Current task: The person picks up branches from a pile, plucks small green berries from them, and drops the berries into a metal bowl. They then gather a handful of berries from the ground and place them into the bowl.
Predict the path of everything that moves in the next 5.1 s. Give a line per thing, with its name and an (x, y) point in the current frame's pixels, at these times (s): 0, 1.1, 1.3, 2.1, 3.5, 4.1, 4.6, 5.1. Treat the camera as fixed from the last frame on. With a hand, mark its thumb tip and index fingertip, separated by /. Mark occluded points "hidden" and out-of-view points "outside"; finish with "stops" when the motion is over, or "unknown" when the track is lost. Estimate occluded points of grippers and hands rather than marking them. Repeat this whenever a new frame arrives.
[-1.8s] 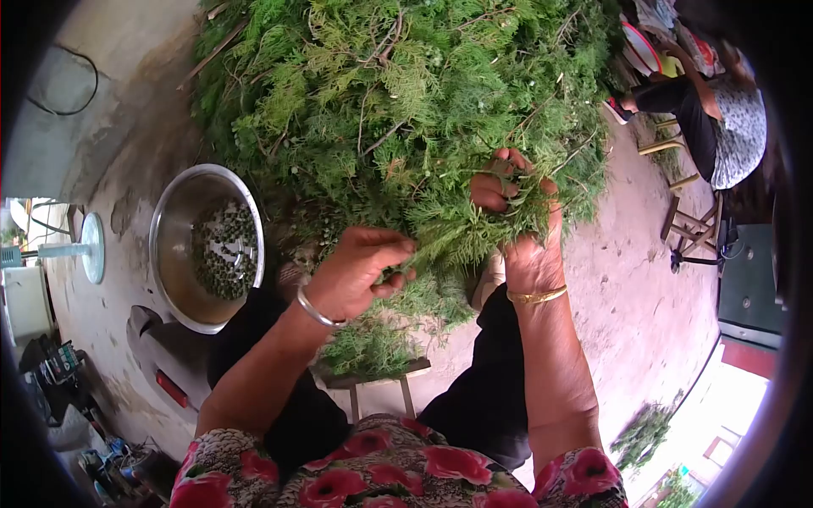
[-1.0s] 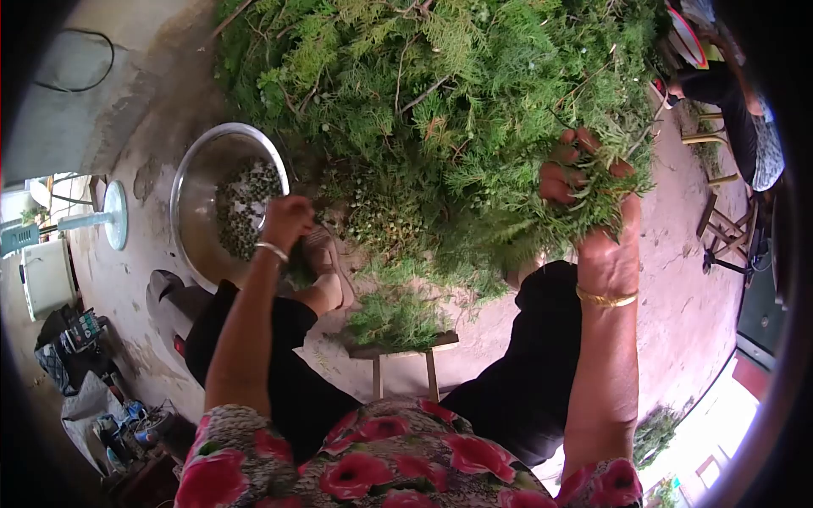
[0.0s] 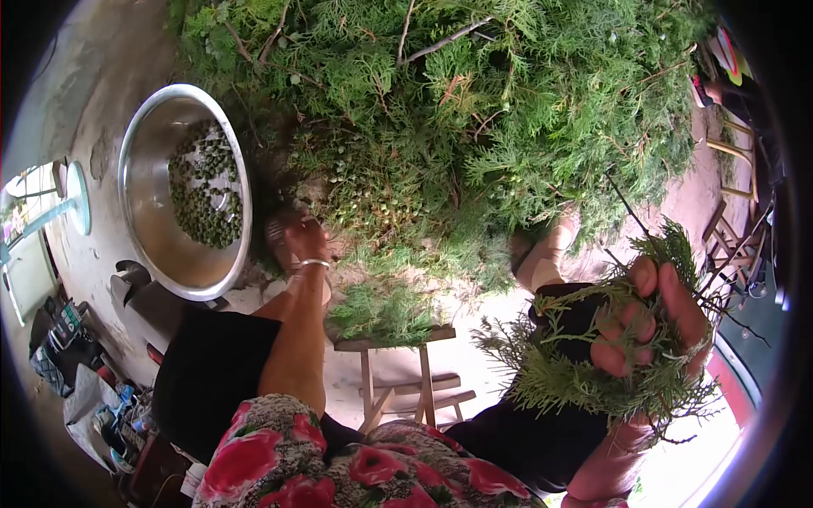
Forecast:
bunch of green cypress sprigs: (612, 349) (616, 359) (617, 354) (618, 353) (628, 362) (627, 345) (648, 362) (534, 447)
handful of berries mixed with twigs and needles: hidden hidden hidden hidden (373, 201) (393, 203) (349, 192) (212, 305)
left hand: (302, 212)/(308, 219) (361, 220)/(360, 215) (386, 205)/(384, 202) (386, 209)/(379, 213) (394, 222)/(356, 181) (409, 209)/(386, 192) (372, 197)/(368, 196) (201, 340)/(187, 302)
right hand: (671, 255)/(649, 274) (658, 265)/(636, 291) (657, 263)/(635, 292) (662, 265)/(635, 296) (669, 275)/(647, 296) (656, 279)/(629, 308) (680, 286)/(648, 291) (553, 442)/(581, 431)

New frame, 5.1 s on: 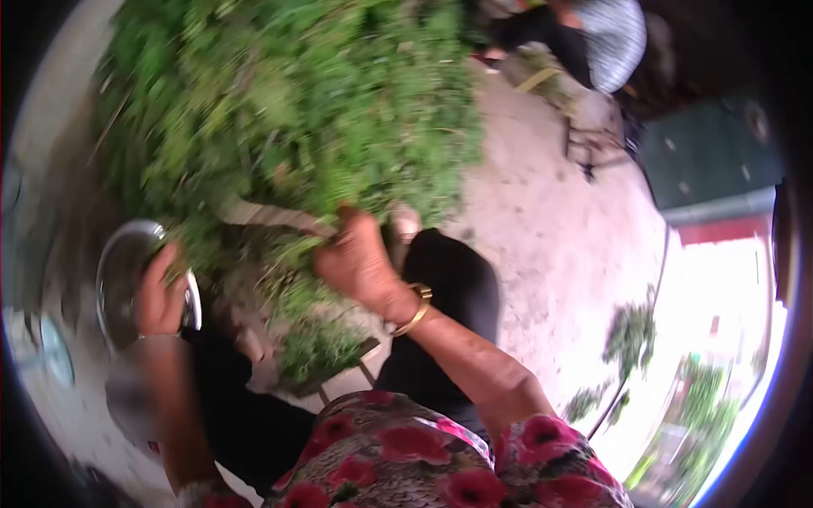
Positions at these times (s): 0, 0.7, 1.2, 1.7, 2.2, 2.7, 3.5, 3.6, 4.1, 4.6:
handful of berries mixed with twigs and needles: (182, 251) (225, 285) (196, 253) (208, 231) (239, 224) (237, 230) (231, 239) (228, 245) (226, 257) (243, 346)
left hand: (176, 275)/(173, 246) (200, 284)/(200, 277) (170, 246)/(179, 232) (191, 222)/(195, 212) (232, 208)/(241, 199) (220, 214)/(237, 204) (206, 215)/(221, 218) (212, 220)/(224, 220) (209, 231)/(220, 226) (234, 338)/(232, 319)
right hand: (319, 248)/(328, 235) (614, 340)/(629, 320) (496, 286)/(497, 274) (241, 205)/(245, 217) (236, 190)/(232, 187) (249, 179)/(225, 194) (253, 193)/(252, 186) (245, 222)/(243, 204) (250, 234)/(243, 223) (254, 334)/(247, 321)

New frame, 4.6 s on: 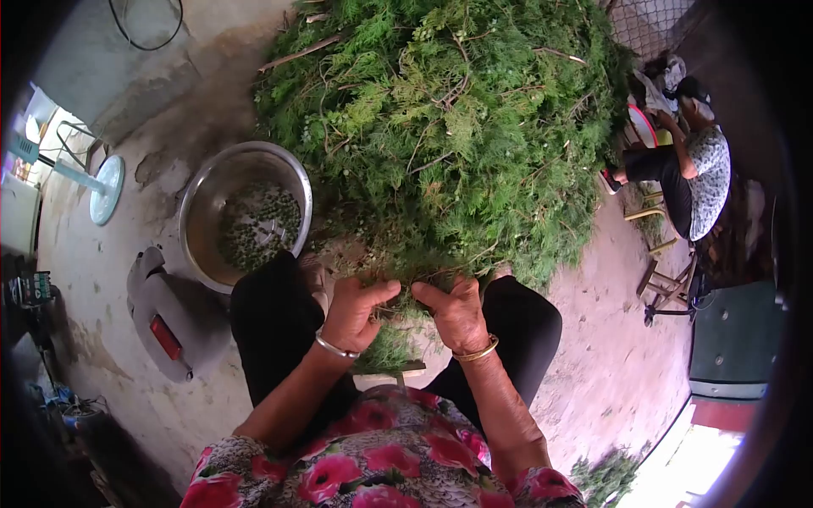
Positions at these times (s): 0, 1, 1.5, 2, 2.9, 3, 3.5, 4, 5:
handful of berries mixed with twigs and needles: (396, 291) (356, 396) (380, 411) (383, 413) (381, 408) (383, 409) (364, 401) (359, 386) (370, 394)
left hand: (394, 281)/(396, 267) (346, 376)/(353, 377) (379, 391)/(382, 392) (395, 402)/(399, 398) (397, 408)/(393, 409) (398, 408)/(394, 412) (379, 391)/(383, 389) (336, 352)/(373, 366) (353, 368)/(387, 368)
right hand: (417, 286)/(415, 274) (437, 385)/(431, 373) (396, 397)/(398, 391) (401, 387)/(396, 390) (395, 398)/(400, 389) (399, 392)/(401, 389) (451, 359)/(439, 359) (434, 369)/(420, 376) (439, 398)/(427, 392)

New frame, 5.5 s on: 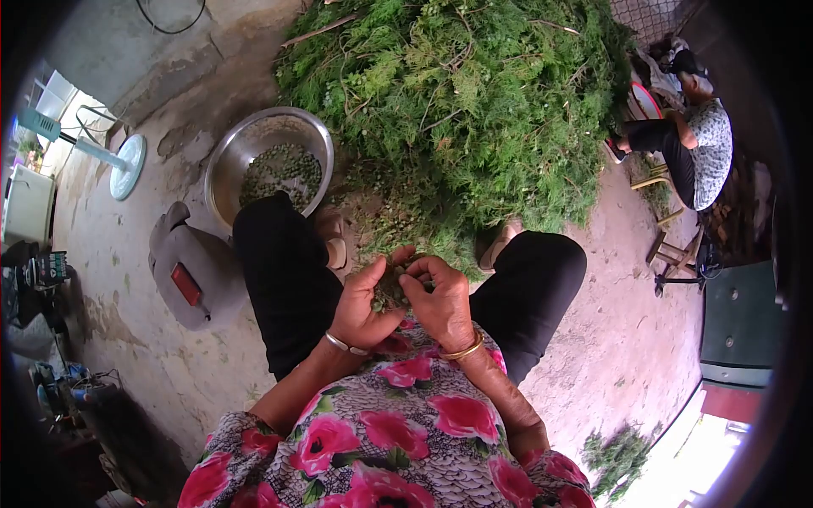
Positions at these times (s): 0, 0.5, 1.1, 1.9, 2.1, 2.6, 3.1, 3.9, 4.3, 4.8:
handful of plucked green berries: (426, 282) (441, 296) (433, 292) (445, 278) (454, 270) (441, 281) (429, 292) (457, 275) (441, 290) (448, 280)
left hand: (375, 257)/(408, 251) (367, 250)/(412, 248) (355, 246)/(408, 244) stops
right hand: (405, 277)/(412, 268) (415, 293)/(417, 278) (411, 287)/(416, 280) (426, 271)/(424, 263) (432, 263)/(432, 254) (412, 281)/(417, 270) (405, 293)/(409, 280) (432, 269)/(433, 266) (421, 284)/(424, 273) (427, 274)/(427, 269)

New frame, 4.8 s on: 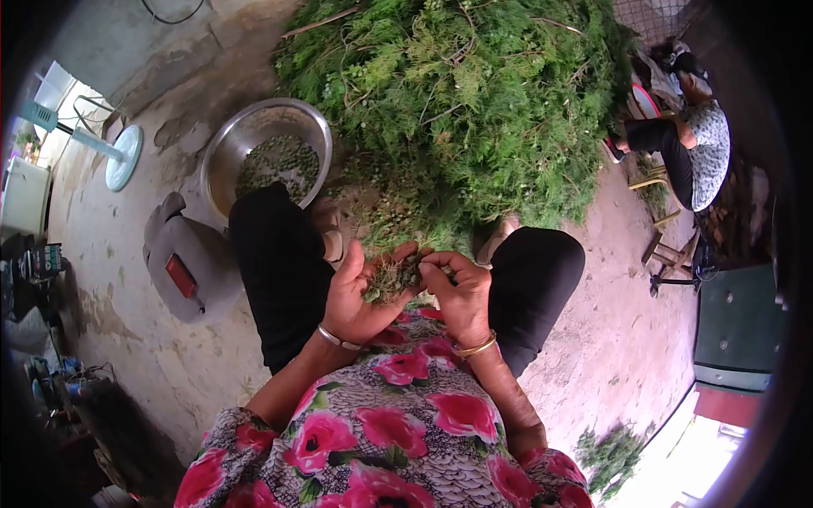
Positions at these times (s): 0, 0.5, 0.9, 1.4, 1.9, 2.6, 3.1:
handful of berries mixed with twigs and needles: (391, 277) (390, 277) (390, 276) (391, 283) (391, 278) (376, 279) (368, 272)
handful of plucked green berries: (448, 273) (459, 290) (452, 280) (436, 278) (459, 282) (327, 147) hidden
left hand: (352, 240)/(414, 245) (352, 238)/(415, 244) (351, 239)/(413, 243) (359, 245)/(414, 252) (360, 241)/(413, 247) (353, 249)/(387, 255) (323, 238)/(385, 239)
right hand: (427, 267)/(428, 262) (456, 267)/(444, 262) (427, 273)/(423, 270) (418, 265)/(419, 258) (460, 248)/(445, 255) (337, 105)/(350, 118) (400, 269)/(403, 258)

